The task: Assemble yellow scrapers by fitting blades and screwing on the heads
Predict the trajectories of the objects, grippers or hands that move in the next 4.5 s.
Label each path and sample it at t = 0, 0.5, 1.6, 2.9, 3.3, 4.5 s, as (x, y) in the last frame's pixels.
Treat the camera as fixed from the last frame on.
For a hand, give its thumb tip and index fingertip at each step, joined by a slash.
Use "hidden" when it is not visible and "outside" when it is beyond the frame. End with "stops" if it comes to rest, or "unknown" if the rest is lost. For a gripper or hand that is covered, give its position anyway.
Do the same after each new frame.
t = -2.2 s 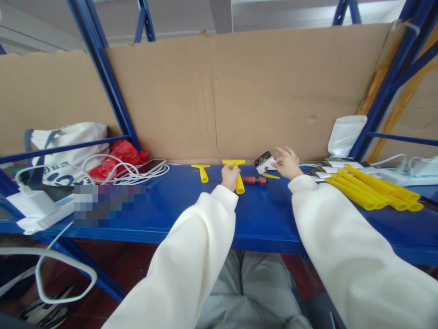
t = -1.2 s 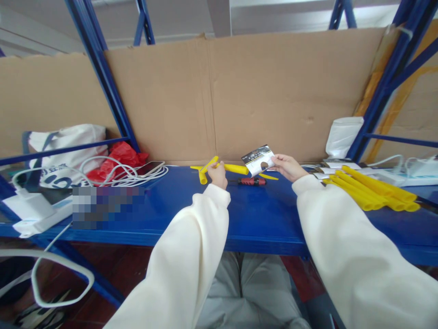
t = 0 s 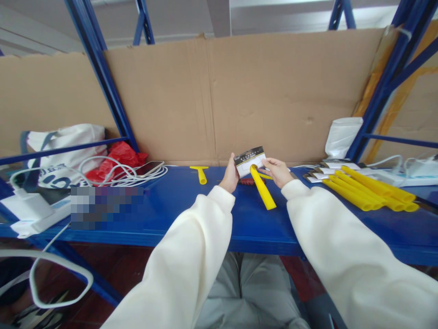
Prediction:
yellow scraper: (259, 182) (260, 183) (261, 186) hidden hidden (360, 184)
black and white packaging card: (250, 161) (249, 160) (242, 170) hidden (320, 164) (332, 164)
left hand: (235, 147)/(248, 152) (247, 159)/(244, 160) (237, 169)/(231, 162) (239, 168)/(233, 163) (239, 169)/(235, 164) (244, 175)/(244, 163)
right hand: (259, 158)/(261, 161) (258, 158)/(261, 161) (250, 180)/(245, 179) unknown

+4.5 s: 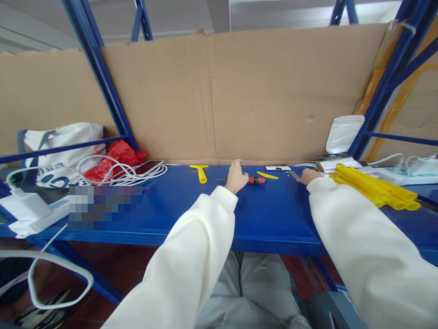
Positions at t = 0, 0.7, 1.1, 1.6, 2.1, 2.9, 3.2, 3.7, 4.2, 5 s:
yellow scraper: (201, 173) (201, 171) (209, 170) (218, 149) (235, 165) (243, 178) (241, 178) (239, 177) stops
metal scraper blade: (296, 176) (296, 176) (296, 176) (297, 175) (297, 174) (274, 161) (253, 167) stops
left hand: (245, 174)/(245, 162) (218, 175)/(213, 166) (215, 174)/(212, 170) (222, 160)/(215, 149) (237, 154)/(236, 153) (255, 178)/(251, 177) (252, 179)/(249, 176) (250, 177)/(248, 173) (250, 176)/(251, 166) (249, 175)/(258, 169)
right hand: (297, 180)/(300, 177) (296, 180)/(301, 181) (297, 179)/(300, 184) (298, 177)/(299, 181) (293, 172)/(298, 180) (282, 163)/(279, 167) (261, 169)/(262, 172) (256, 173)/(266, 174) stops

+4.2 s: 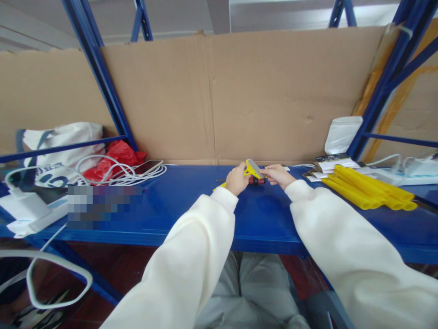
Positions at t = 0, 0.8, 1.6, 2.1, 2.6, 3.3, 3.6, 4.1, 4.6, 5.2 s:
metal scraper blade: (255, 167) (255, 167) (256, 167) (256, 167) (262, 171) (262, 172) (259, 170) (260, 170) stops
yellow scraper head plate: (268, 176) (268, 176) (268, 176) (268, 176) (268, 176) (268, 176) (268, 176) (269, 173) (273, 167) (271, 165)
left hand: (249, 176)/(250, 167) (248, 176)/(257, 169) (248, 175)/(255, 171) (249, 175)/(257, 169) (255, 178)/(263, 173) (254, 178)/(260, 170) (251, 177)/(256, 169) (251, 177)/(256, 169) (250, 178)/(256, 170) (251, 180)/(253, 166)
right hand: (256, 170)/(262, 173) (257, 171)/(262, 174) (256, 175)/(261, 177) (256, 171)/(260, 174) (261, 171)/(262, 172) (268, 167)/(267, 171) (269, 179)/(268, 177) (273, 177)/(271, 177) (274, 165)/(274, 168) (268, 162)/(270, 163)

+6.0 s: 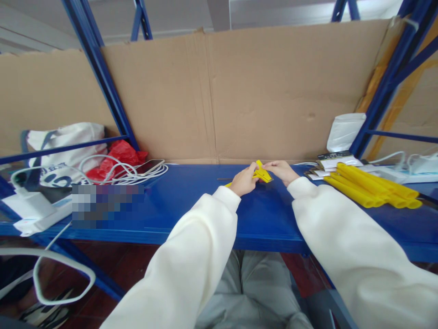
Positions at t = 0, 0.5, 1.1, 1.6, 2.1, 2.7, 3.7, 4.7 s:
left hand: (255, 178)/(259, 170) (255, 177)/(260, 172) (255, 178)/(261, 172) (256, 179)/(262, 175) (257, 180)/(262, 176) (257, 180)/(263, 177) (257, 181)/(265, 179) (255, 177)/(260, 175)
right hand: (259, 166)/(260, 168) (264, 162)/(266, 164) (292, 174)/(286, 171) (292, 174)/(287, 173) (286, 177)/(285, 178) (262, 168)/(264, 170) stops

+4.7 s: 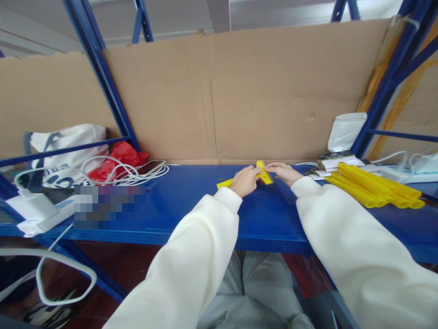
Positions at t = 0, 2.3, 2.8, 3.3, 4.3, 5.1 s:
yellow scraper head plate: (264, 172) (259, 175) (259, 174) (259, 175) (259, 175) (243, 152)
left hand: (256, 178)/(261, 175) (252, 180)/(255, 175) (252, 180)/(255, 176) (252, 180)/(255, 176) (252, 180)/(255, 175) (248, 162)/(247, 163)
right hand: (260, 167)/(262, 169) (291, 175)/(287, 170) unknown

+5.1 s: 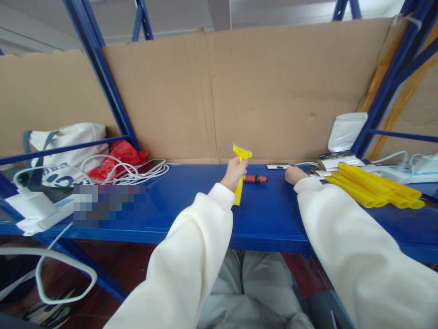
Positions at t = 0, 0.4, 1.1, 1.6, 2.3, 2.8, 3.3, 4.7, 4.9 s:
yellow scraper: (240, 174) (244, 180) (245, 181) (245, 181) (240, 181) stops
yellow scraper head plate: (242, 152) (249, 162) (253, 165) (253, 165) (243, 164) (235, 166) (235, 167) (244, 168) (240, 168)
red and black screwdriver: (252, 179) (252, 179) (252, 179) (252, 179) (254, 178) (269, 164) (272, 159) (278, 161) (278, 162)
left hand: (247, 161)/(246, 162) (252, 171)/(252, 170) (256, 174)/(257, 175) (259, 173)/(258, 174) (247, 171)/(247, 169) (240, 172)/(242, 169) (242, 171)/(242, 171) (248, 175)/(248, 173) (245, 175)/(247, 173)
right hand: (288, 177)/(285, 178) (275, 171)/(272, 171) (259, 171)/(263, 168) (260, 171)/(263, 170) (259, 182)/(262, 180) (277, 148)/(282, 156) (286, 144)/(284, 151) unknown

